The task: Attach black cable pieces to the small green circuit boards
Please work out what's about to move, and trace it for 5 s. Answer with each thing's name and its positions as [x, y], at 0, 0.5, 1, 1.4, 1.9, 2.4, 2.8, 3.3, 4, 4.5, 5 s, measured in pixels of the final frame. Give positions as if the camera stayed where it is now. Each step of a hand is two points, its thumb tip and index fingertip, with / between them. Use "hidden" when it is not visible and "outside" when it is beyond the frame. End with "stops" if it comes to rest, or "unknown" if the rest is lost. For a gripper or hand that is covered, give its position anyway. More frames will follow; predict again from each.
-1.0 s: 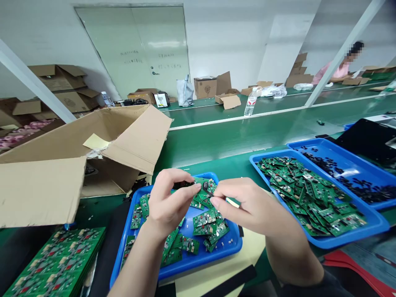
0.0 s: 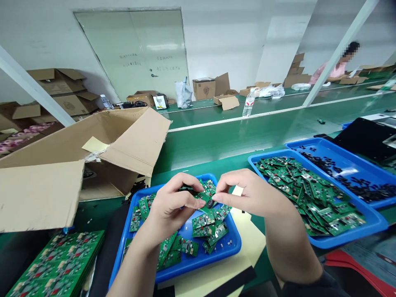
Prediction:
small green circuit board: [199, 196] [192, 207] [198, 186] [203, 184] [204, 181] [202, 180] [204, 179] [202, 181] [201, 186] [200, 184] [195, 190]
thin black strip: [212, 202] [195, 213] [201, 188] [206, 188] [210, 186] [201, 191] [202, 181] [202, 179] [202, 181] [213, 178] [227, 174]
left hand: [203, 201]/[201, 214] [194, 212]/[188, 207] [194, 193]/[205, 176] [200, 193]/[213, 179] [200, 186]/[208, 174] [193, 181]/[197, 169] [195, 183]/[200, 170] [198, 184]/[203, 172] [200, 183]/[204, 177] [197, 184]/[203, 178] [190, 179]/[193, 174]
right hand: [212, 198]/[220, 205] [197, 216]/[204, 226] [204, 196]/[210, 207] [208, 192]/[212, 204] [205, 185]/[211, 196] [208, 184]/[209, 177] [203, 182]/[201, 186] [208, 182]/[206, 188] [205, 181]/[204, 186] [203, 177]/[202, 184] [222, 167]/[227, 166]

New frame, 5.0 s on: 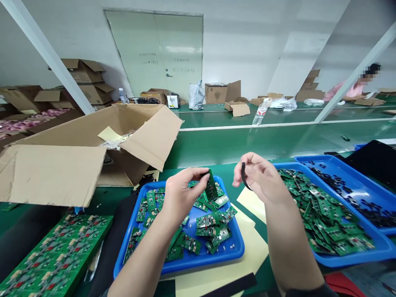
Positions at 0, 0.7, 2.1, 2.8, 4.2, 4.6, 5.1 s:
small green circuit board: hidden hidden [209, 168] [208, 171] [193, 177] [201, 195] [196, 194]
thin black strip: [244, 175] hidden [217, 146] [214, 144] [207, 154] [211, 177] [208, 180]
left hand: [206, 176]/[209, 172] [204, 182]/[203, 175] [206, 175]/[204, 169] [213, 175]/[207, 173] [191, 169]/[197, 168] [202, 183]/[215, 176] [199, 180]/[212, 174]
right hand: [241, 168]/[244, 168] [277, 188]/[287, 185] [216, 161]/[223, 144] [216, 167]/[223, 145] [224, 175]/[217, 159] [233, 218]/[221, 188] [231, 216]/[217, 190]

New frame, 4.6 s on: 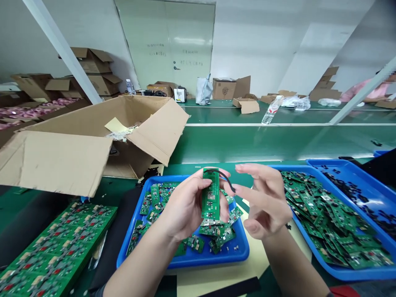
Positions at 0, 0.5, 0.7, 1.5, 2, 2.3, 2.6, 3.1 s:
small green circuit board: [211, 195] [207, 194] [206, 193] [206, 184] [211, 188] [211, 187] [208, 182] [217, 189]
thin black strip: [224, 176] [222, 179] [221, 178] [229, 194] [226, 201] [226, 208] [229, 193] [227, 186]
left hand: [213, 181]/[227, 175] [210, 178]/[225, 172] [208, 174]/[225, 172] [229, 185]/[227, 186] [231, 188]/[225, 199] [233, 191]/[221, 199] [228, 182]/[220, 189] [221, 180]/[227, 187]
right hand: [248, 223]/[237, 190] [246, 221]/[233, 192] [244, 217]/[229, 194] [231, 189]/[229, 186] [235, 193]/[231, 194] [241, 178]/[236, 171] [231, 190]/[226, 191] [234, 188]/[230, 196]

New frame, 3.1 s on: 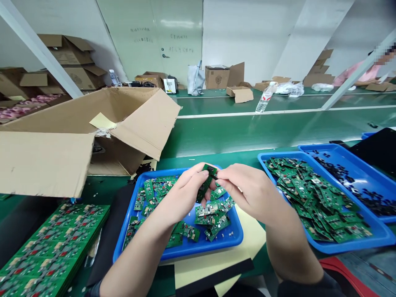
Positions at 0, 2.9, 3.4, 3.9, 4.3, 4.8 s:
small green circuit board: [205, 181] hidden [219, 158] [206, 164] [206, 168] [200, 166]
thin black strip: [215, 177] hidden hidden [225, 154] [225, 168] [215, 172]
right hand: [223, 180]/[220, 188] [220, 153]/[220, 131] [214, 167]/[215, 166] [221, 163]/[223, 168] [223, 175]/[218, 176] [228, 187]/[219, 167]

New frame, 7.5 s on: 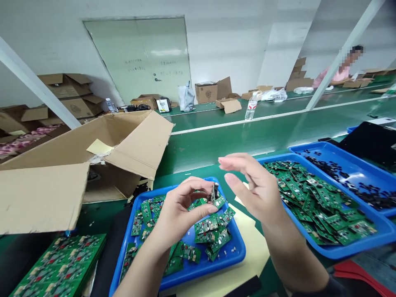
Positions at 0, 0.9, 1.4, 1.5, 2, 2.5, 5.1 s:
small green circuit board: [210, 195] [202, 193] [203, 192] [204, 192] [200, 192] [201, 182] hidden
thin black strip: [216, 191] [211, 191] [207, 191] [208, 192] [206, 185] [204, 178] hidden
left hand: [217, 209]/[214, 189] [209, 200]/[207, 184] [199, 193]/[203, 187] [201, 194]/[204, 188] [205, 197]/[204, 183] [207, 192]/[205, 177] unknown
right hand: [225, 179]/[218, 161] [218, 198]/[207, 201] [212, 196]/[213, 200] [210, 199]/[212, 201] [211, 194]/[212, 201] [209, 180]/[218, 181] [209, 288]/[205, 274]

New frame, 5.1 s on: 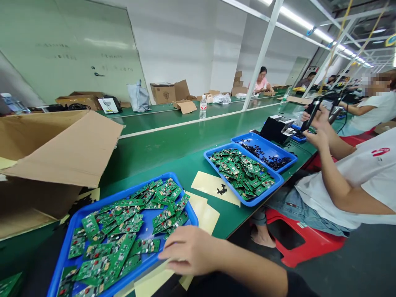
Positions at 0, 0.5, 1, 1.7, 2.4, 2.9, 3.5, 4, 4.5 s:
thin black strip: hidden hidden hidden outside [175, 286] [206, 247] [226, 228] [182, 187] [156, 181]
yellow backing sheet with black strips: [162, 285] [179, 276] [177, 287] [176, 288] outside [184, 281] [176, 289] stops
right hand: [163, 270]/[160, 262] outside outside outside [181, 273]/[178, 273] [217, 224]/[217, 223] [229, 209]/[231, 203] [176, 198]/[179, 182] [144, 176]/[150, 160]

